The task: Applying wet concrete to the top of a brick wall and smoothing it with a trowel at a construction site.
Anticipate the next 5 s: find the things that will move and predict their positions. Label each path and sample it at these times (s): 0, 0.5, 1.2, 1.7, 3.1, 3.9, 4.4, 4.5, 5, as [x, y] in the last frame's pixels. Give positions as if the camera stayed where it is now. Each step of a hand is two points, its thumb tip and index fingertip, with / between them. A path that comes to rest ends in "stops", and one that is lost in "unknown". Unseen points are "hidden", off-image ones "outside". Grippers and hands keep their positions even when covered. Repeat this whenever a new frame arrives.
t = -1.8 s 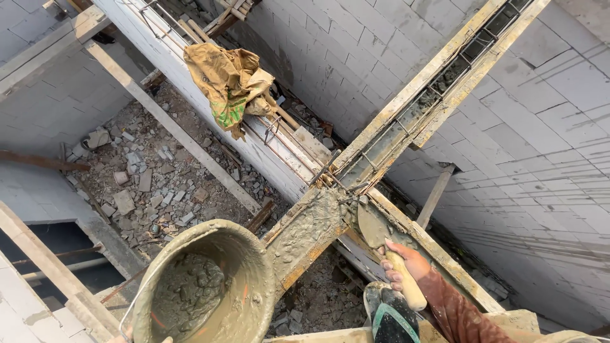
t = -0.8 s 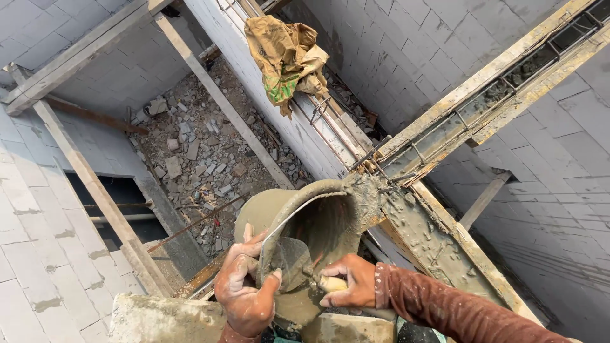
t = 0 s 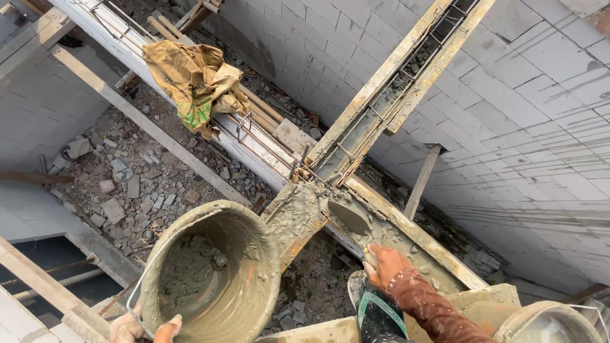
cement-coated bucket with orange streaks: [212, 272] [215, 285] [243, 254] [221, 263] [191, 260] [193, 272] [209, 273] [227, 270] [215, 257]
wooden-handled trowel: [360, 233] [370, 237] [240, 256] [233, 250] hidden [319, 252] [264, 257] [251, 254] [250, 273]
left hand: [172, 321]/[160, 295] [180, 331]/[164, 300] [194, 297]/[183, 272] [199, 290]/[187, 274] [202, 320]/[194, 329] [160, 305]/[148, 302] [185, 308]/[174, 299] [207, 303]/[198, 293] [203, 308]/[195, 320]
right hand: [371, 265]/[371, 251] [381, 273]/[381, 253] [291, 292]/[281, 274] [287, 284]/[266, 255] [266, 257]/[272, 254] [336, 272]/[324, 275] [297, 297]/[294, 285] [291, 293]/[280, 270] [293, 291]/[288, 279]

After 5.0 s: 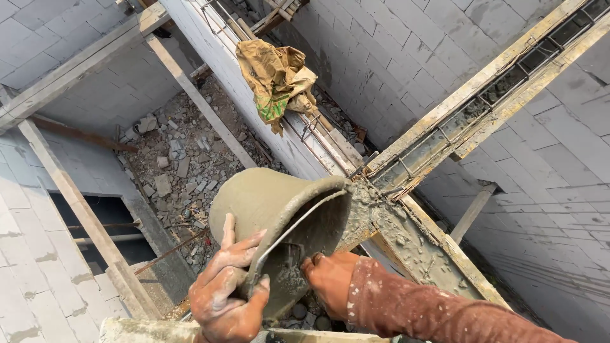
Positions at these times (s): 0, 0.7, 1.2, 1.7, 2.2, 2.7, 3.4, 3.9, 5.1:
cement-coated bucket with orange streaks: [278, 233] [286, 214] [265, 215] [272, 214] [257, 207] [249, 200] [237, 201] [251, 205] hidden
wooden-handled trowel: [295, 259] [281, 232] [289, 222] [285, 203] [278, 210] [290, 188] [292, 217] [327, 236] [390, 231]
left hand: [260, 278]/[254, 286] [245, 231]/[234, 240] [248, 247]/[239, 258] [230, 240]/[215, 257] [229, 236]/[216, 236] [233, 235]/[225, 250] [229, 254]/[222, 279] [253, 252]/[245, 274] unknown
right hand: [335, 285]/[331, 272] [342, 285]/[331, 249] [331, 258]/[321, 230] [333, 247]/[316, 221] [327, 237]/[304, 203] [321, 231]/[314, 201] [329, 250]/[319, 220] [341, 238]/[339, 242] [400, 279]/[401, 251]

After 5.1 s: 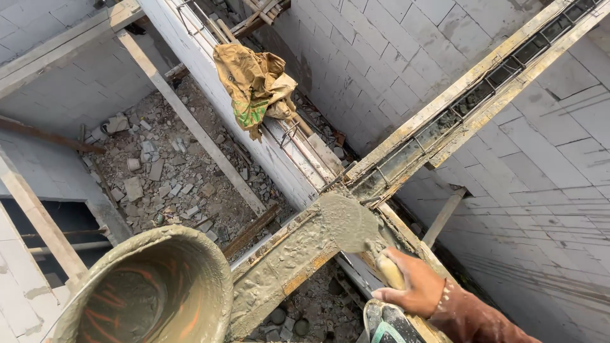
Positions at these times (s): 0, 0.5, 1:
wooden-handled trowel: [366, 240] [346, 246] [357, 251]
right hand: [375, 291]/[377, 261] [339, 254]/[341, 255] [355, 261]/[358, 262]

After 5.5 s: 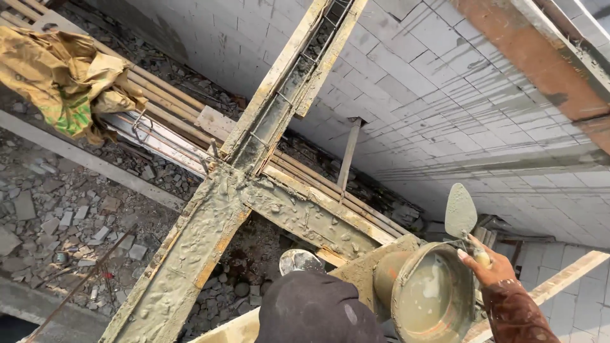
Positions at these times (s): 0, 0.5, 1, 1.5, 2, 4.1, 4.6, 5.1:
wooden-handled trowel: [467, 229] [404, 217] [348, 207] outside [184, 232] hidden [245, 269] [220, 242]
cement-coated bucket of watery concrete: [425, 292] [370, 250] [323, 214] outside [188, 306] [196, 250] [196, 281] [199, 283]

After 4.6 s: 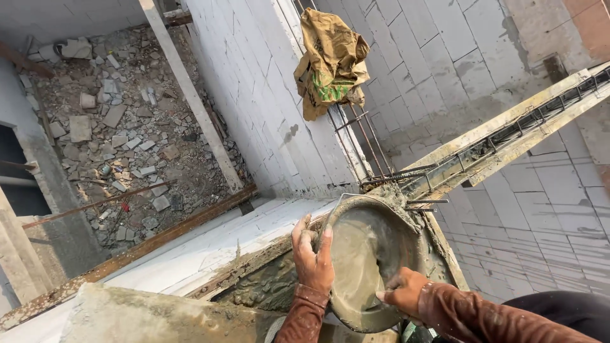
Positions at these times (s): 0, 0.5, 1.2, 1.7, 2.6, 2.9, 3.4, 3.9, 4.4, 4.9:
wooden-handled trowel: [381, 281] [394, 247] [381, 252] [406, 240] [367, 260] [407, 244] [361, 253] [381, 260] [362, 254] [377, 248]
cement-coated bucket of watery concrete: [367, 262] [365, 266] [365, 265] [363, 270] [365, 265] [367, 266] [365, 262] [363, 267] [351, 278] [360, 280]
left hand: [327, 230]/[319, 234] [321, 232]/[314, 241] [319, 230]/[310, 239] [319, 235]/[311, 245] [322, 232]/[312, 239] [322, 232]/[311, 234] [319, 227]/[310, 236] [319, 230]/[309, 234] [307, 239]/[300, 252] [312, 240]/[305, 251]
right hand: [379, 294]/[388, 291] [425, 280]/[420, 262] [401, 294]/[395, 286] [390, 253]/[404, 238] [381, 275]/[384, 275] [413, 272]/[409, 255] [391, 277]/[385, 268] [401, 289]/[407, 275] [382, 296]/[380, 284] [396, 284]/[401, 281]

